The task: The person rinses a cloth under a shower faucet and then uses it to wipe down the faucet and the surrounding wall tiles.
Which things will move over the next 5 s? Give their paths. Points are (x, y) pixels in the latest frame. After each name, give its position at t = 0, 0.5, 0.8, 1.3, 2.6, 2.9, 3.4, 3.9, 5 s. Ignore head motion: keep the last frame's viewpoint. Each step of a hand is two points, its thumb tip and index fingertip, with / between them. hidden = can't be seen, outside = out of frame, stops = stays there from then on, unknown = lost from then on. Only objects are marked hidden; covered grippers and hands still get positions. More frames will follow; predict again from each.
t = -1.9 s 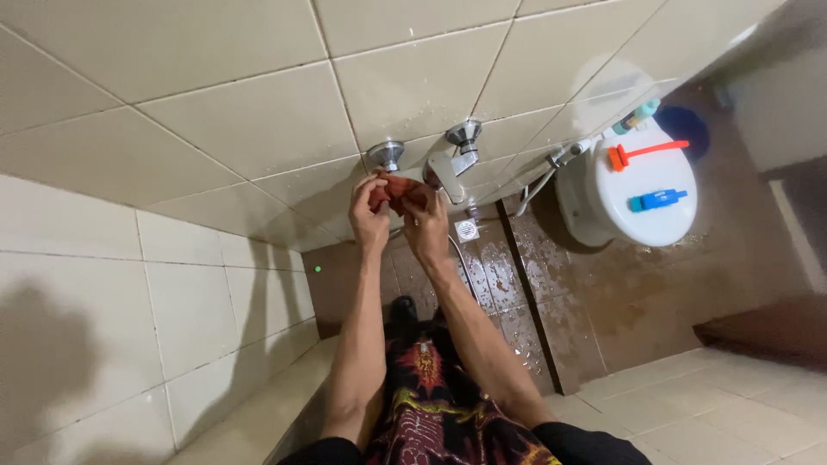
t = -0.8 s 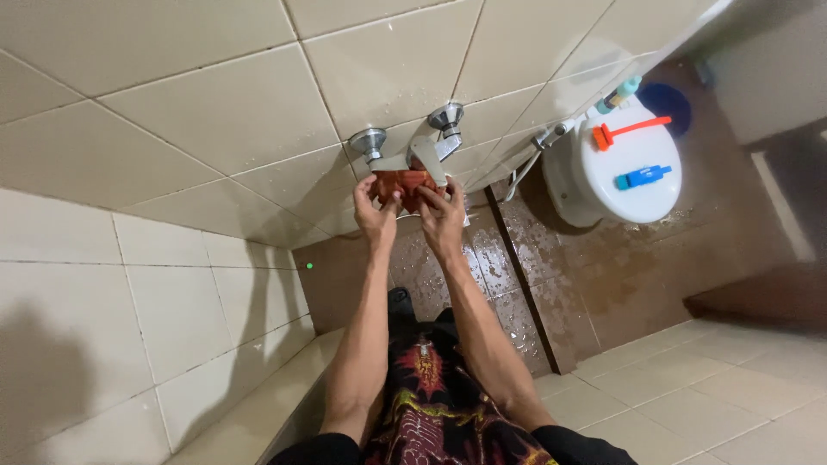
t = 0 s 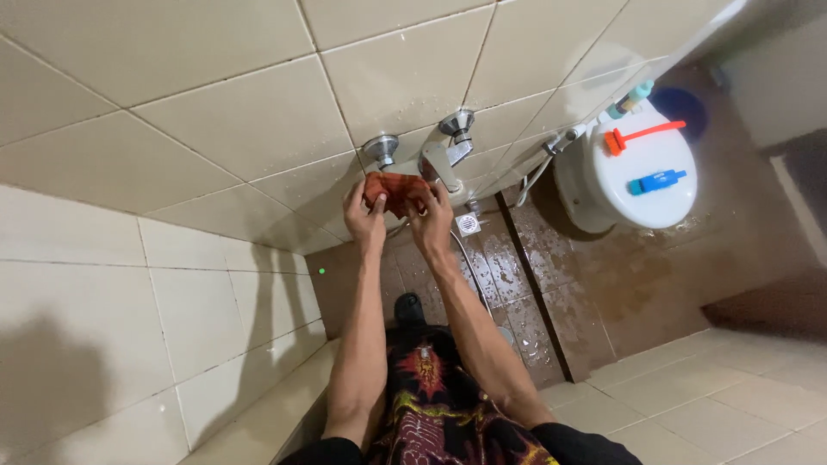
red-orange patterned cloth: (395, 190) (418, 193) (426, 194) (403, 202) (399, 201) (394, 200) stops
left hand: (383, 195)/(364, 179) (405, 198)/(390, 186) (415, 199)/(392, 183) (386, 207)/(369, 196) (384, 201)/(368, 185) (380, 197)/(364, 184) (372, 196)/(361, 180) (376, 193)/(363, 175) (369, 202)/(364, 186)
right hand: (408, 203)/(412, 188) (433, 198)/(445, 186) (443, 193)/(467, 174) (417, 205)/(430, 188) (417, 199)/(430, 179) (418, 196)/(421, 184) (413, 198)/(414, 189) (416, 197)/(417, 189) (408, 198)/(408, 189)

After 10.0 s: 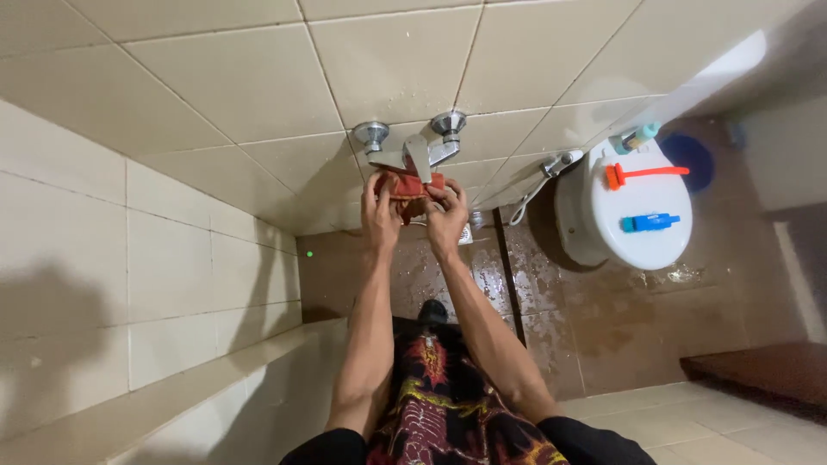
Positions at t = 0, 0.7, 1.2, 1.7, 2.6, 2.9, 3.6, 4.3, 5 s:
red-orange patterned cloth: (410, 190) (411, 186) (419, 185) (426, 185) (424, 182) (429, 184) (430, 186) (424, 191) (415, 171)
left hand: (396, 201)/(393, 175) (395, 187)/(390, 169) (402, 189)/(397, 166) (409, 191)/(402, 170) (406, 184)/(396, 164) (412, 190)/(403, 171) (414, 197)/(400, 179) (396, 200)/(392, 195) (398, 181)/(394, 157)
right hand: (426, 198)/(428, 187) (424, 191)/(429, 185) (435, 193)/(447, 178) (442, 195)/(449, 180) (443, 194)/(452, 181) (453, 192)/(461, 181) (454, 179)/(459, 168) (460, 177)/(459, 174) (436, 178)/(443, 150)

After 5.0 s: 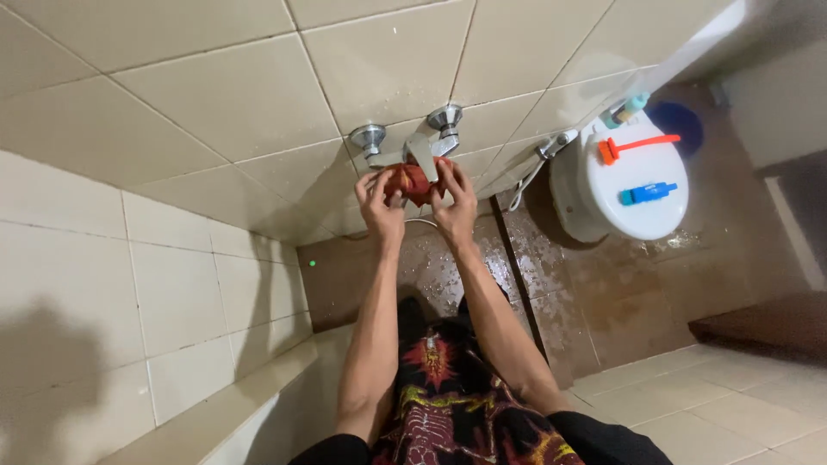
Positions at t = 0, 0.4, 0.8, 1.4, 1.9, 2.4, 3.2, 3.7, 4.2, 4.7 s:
red-orange patterned cloth: (413, 182) (413, 181) (406, 189) (400, 192) (398, 190) (400, 200) (401, 196) (400, 196) (403, 198) (411, 197)
left hand: (398, 194)/(391, 171) (394, 193)/(387, 173) (389, 203)/(383, 188) (392, 215)/(383, 201) (388, 210)/(379, 195) (384, 222)/(377, 214) (390, 216)/(379, 206) stops
right hand: (436, 187)/(440, 159) (429, 191)/(432, 159) (429, 193)/(427, 169) (423, 190)/(417, 173) (419, 189)/(412, 172) (420, 201)/(412, 186) (420, 194)/(418, 182) (418, 191)/(417, 178) (421, 194)/(421, 183) (426, 202)/(428, 191)

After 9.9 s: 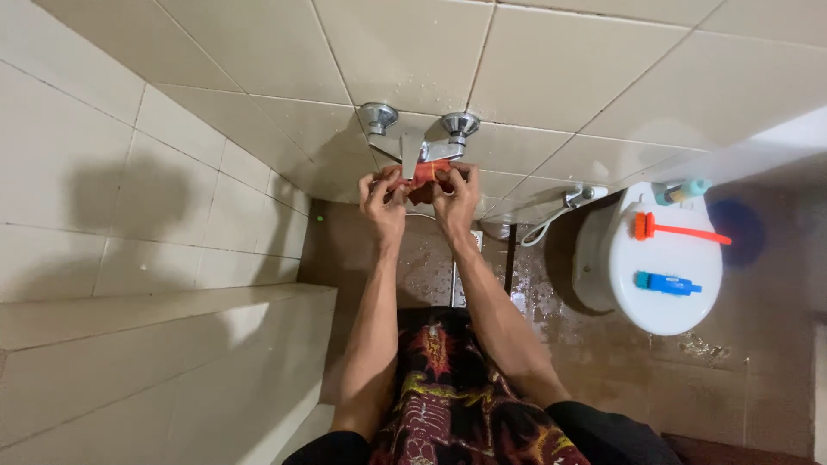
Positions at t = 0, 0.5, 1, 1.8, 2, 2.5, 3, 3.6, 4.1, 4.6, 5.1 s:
red-orange patterned cloth: (423, 178) (420, 179) (413, 175) (404, 160) (404, 157) (405, 152) (406, 149) (404, 149) (407, 154) (421, 149) (418, 158)
left hand: (401, 187)/(396, 172) (399, 189)/(394, 174) (394, 189)/(386, 174) (390, 172)/(380, 168) (395, 172)/(384, 160) (392, 191)/(388, 152) (399, 176)/(391, 142) (400, 178)/(395, 153) (401, 182)/(398, 153) (413, 171)/(411, 142) (409, 192)/(404, 161)
right hand: (437, 180)/(441, 174) (437, 184)/(441, 177) (429, 178)/(431, 168) (424, 156)/(428, 145) (419, 159)/(422, 136) (416, 183)/(412, 140) (416, 167)/(410, 134) (413, 174)/(411, 144) (416, 176)/(410, 146) (427, 168)/(424, 144) (421, 183)/(423, 153)

